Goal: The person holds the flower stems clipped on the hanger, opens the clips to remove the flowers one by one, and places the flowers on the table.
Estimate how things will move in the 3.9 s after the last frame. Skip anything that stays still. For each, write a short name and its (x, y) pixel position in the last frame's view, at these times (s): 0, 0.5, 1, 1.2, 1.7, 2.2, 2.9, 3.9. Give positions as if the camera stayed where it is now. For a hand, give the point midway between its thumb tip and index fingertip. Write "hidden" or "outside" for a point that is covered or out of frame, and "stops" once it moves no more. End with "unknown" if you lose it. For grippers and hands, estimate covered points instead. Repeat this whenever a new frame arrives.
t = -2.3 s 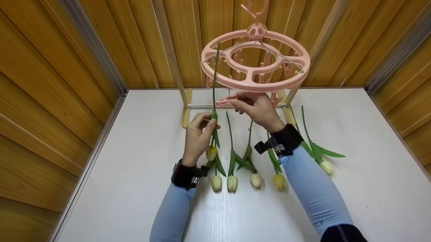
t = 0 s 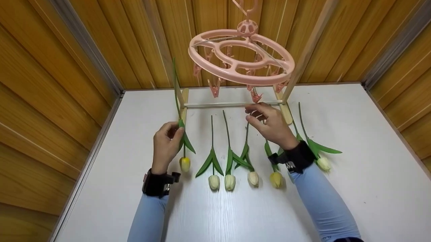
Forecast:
yellow artificial tulip: (182, 127) (185, 134) (191, 140) (191, 142) (193, 147) (194, 151) (193, 152) (191, 153)
left hand: (186, 128) (190, 137) (195, 142) (195, 144) (197, 149) (197, 153) (195, 155) (193, 154)
right hand: (250, 115) (253, 123) (251, 131) (250, 134) (247, 137) (243, 141) stops

